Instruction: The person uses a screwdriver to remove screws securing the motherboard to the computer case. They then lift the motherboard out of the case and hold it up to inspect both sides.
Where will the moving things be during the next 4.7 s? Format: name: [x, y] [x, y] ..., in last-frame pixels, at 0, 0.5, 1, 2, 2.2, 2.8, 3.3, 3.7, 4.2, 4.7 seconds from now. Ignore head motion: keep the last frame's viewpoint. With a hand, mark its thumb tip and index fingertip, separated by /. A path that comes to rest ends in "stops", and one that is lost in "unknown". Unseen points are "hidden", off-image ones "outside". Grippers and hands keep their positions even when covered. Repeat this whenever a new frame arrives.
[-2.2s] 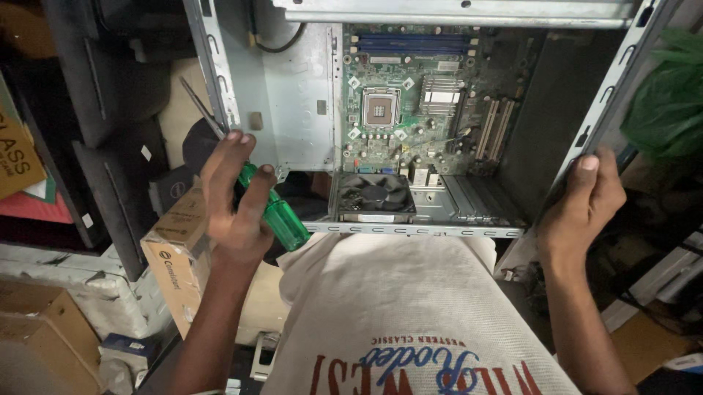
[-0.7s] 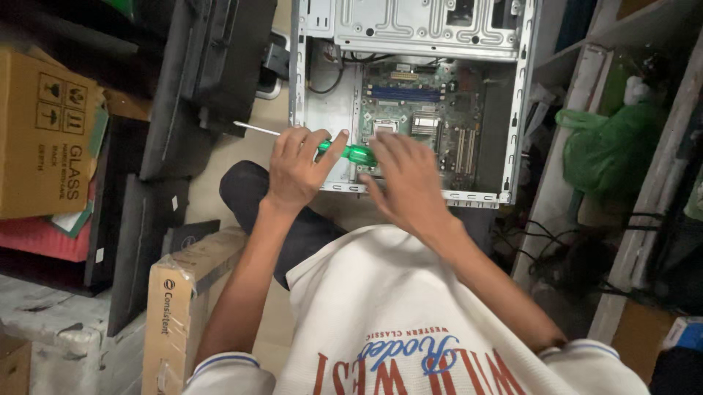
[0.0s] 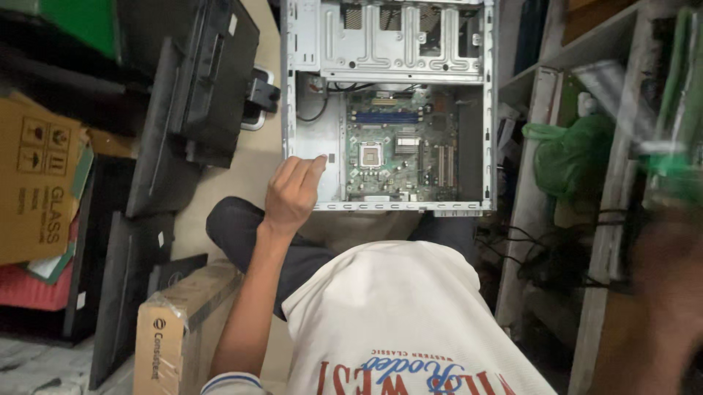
green motherboard: [402, 145] [402, 145] [402, 145] [404, 140] [405, 140] [404, 137] [404, 136] [404, 136] [403, 135] [396, 130]

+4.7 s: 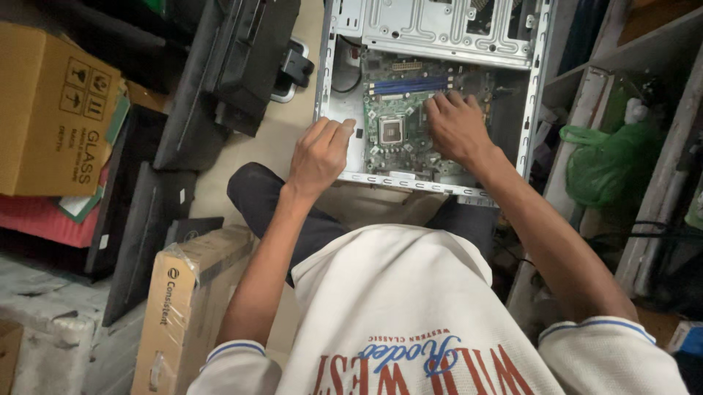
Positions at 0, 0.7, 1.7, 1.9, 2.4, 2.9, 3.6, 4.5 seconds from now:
open metal computer case: [431, 77] [429, 80] [426, 73] [426, 73] [430, 73] [430, 76] [451, 58] [451, 58]
green motherboard: [425, 120] [433, 111] [433, 103] [433, 102] [439, 107] [430, 127] [426, 164] [480, 177]
left hand: [346, 133]/[352, 123] [345, 135]/[351, 125] [446, 144]/[439, 117] [440, 142]/[442, 128] [359, 168]/[361, 162] [358, 170]/[355, 166] [348, 190]/[382, 169] [350, 205]/[394, 189]
right hand: [437, 132]/[435, 112] [439, 109]/[446, 84] [447, 96]/[450, 75] [446, 96]/[448, 74] [443, 102]/[447, 79] [435, 117]/[428, 89] [440, 180]/[428, 132] [583, 231]/[559, 203]

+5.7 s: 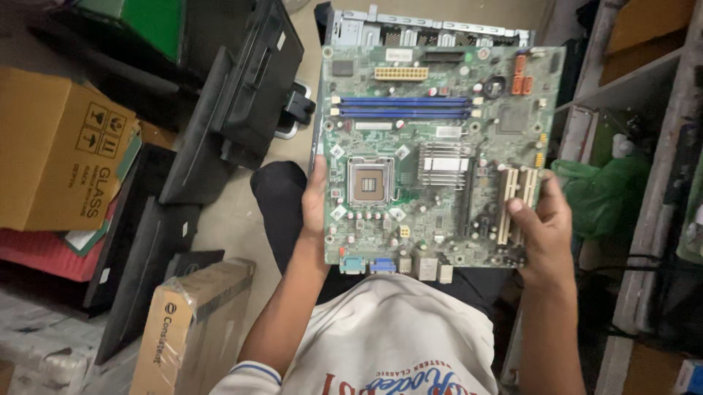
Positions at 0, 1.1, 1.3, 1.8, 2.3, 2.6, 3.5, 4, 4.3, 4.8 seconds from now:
green motherboard: [437, 160] [428, 143] [427, 142] [427, 136] [431, 112] [433, 104] [382, 140] [384, 137] [401, 128] [400, 131]
left hand: [319, 155]/[364, 142] [412, 179]/[401, 113] [429, 173]/[431, 114] [422, 166]/[419, 118] [411, 136]/[410, 101] [411, 137]/[401, 95] [347, 176]/[370, 154] [311, 172]/[348, 143] [268, 181]/[317, 142] [278, 204]/[307, 171]
right hand: [510, 198]/[520, 169] [480, 185]/[484, 160] [475, 185]/[481, 159] [473, 179]/[499, 143] [395, 200]/[405, 124] [381, 211]/[382, 139] [473, 170]/[430, 152] [465, 170]/[454, 143] [480, 172]/[480, 140] [481, 181]/[490, 144]

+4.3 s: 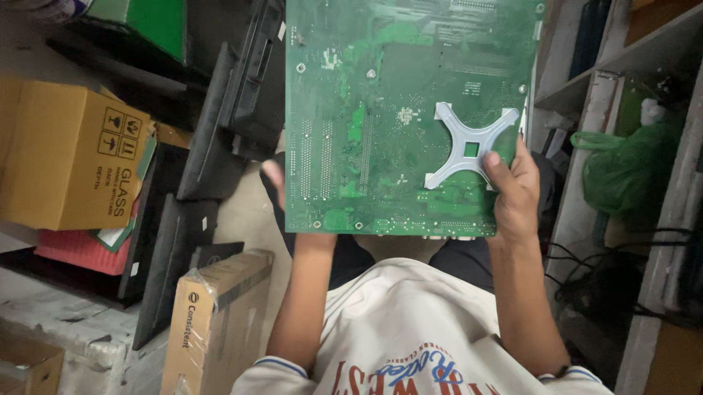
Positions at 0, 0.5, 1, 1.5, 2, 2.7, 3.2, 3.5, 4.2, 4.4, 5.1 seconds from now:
green motherboard: [404, 110] [403, 113] [408, 115] [410, 117] [447, 102] [484, 101] [457, 139] [463, 170] [456, 160] stops
left hand: [271, 172]/[318, 130] [284, 194]/[311, 160] [289, 199]/[314, 155] [292, 200]/[316, 155] [279, 159]/[309, 125] [489, 225]/[435, 116] [395, 207]/[427, 178] [370, 215]/[412, 190] [373, 187]/[414, 190] [376, 189]/[416, 192] [379, 195]/[415, 199]
right hand: [488, 152]/[488, 118] [489, 162]/[499, 122] [494, 166]/[501, 124] [487, 178]/[501, 127] [501, 168]/[532, 122] [480, 182]/[512, 153] [429, 276]/[453, 209] [567, 195]/[571, 159] [542, 199]/[533, 164] stops

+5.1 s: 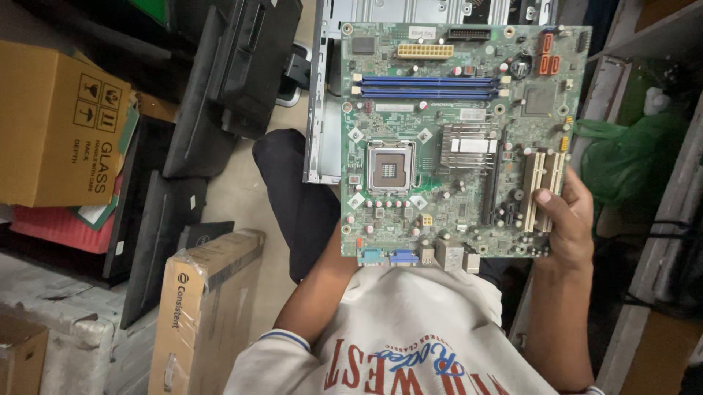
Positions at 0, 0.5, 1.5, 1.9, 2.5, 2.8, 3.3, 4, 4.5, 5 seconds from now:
green motherboard: [457, 145] [467, 140] [462, 134] [462, 135] [459, 137] [459, 141] [457, 137] [459, 131] [467, 96] [479, 70]
left hand: [378, 182]/[415, 186] [341, 149]/[375, 142] [363, 158]/[376, 133] [364, 158]/[375, 133] [331, 139]/[371, 133] [339, 132]/[374, 123] [359, 160]/[391, 155] [348, 151]/[379, 141] [371, 146]/[341, 92] [400, 104]/[370, 79]
right hand: [540, 190]/[535, 155] [545, 186]/[541, 153] [535, 180]/[532, 148] [536, 181]/[532, 147] [536, 183]/[533, 150] [538, 188]/[531, 157] [539, 188]/[530, 155] [537, 183]/[530, 152] [565, 136]/[540, 111] [601, 71]/[569, 68]

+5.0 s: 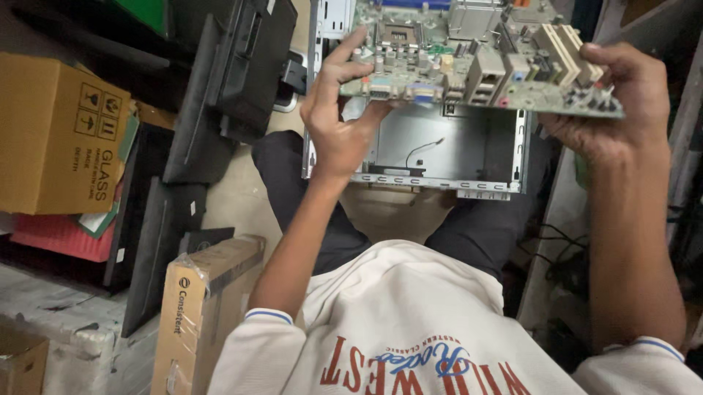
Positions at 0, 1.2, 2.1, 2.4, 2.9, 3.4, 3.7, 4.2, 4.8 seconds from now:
green motherboard: [475, 55] [460, 48] [453, 52] [444, 52] [428, 98] [426, 102] [426, 97] [444, 123] [453, 172]
left hand: [398, 91]/[368, 66] [397, 74]/[371, 53] [394, 90]/[365, 63] [362, 122]/[325, 53] [360, 108]/[368, 93] [364, 111]/[367, 92] [360, 112]/[362, 91] [358, 131]/[355, 115] [369, 143]/[365, 125]
right hand: [596, 52]/[564, 51] [562, 34]/[524, 42] [544, 67]/[517, 62] [534, 98]/[515, 71] [507, 146]/[497, 102] [491, 137]/[491, 106] [482, 148]/[492, 105] [498, 157]/[505, 136] [539, 157]/[550, 126]

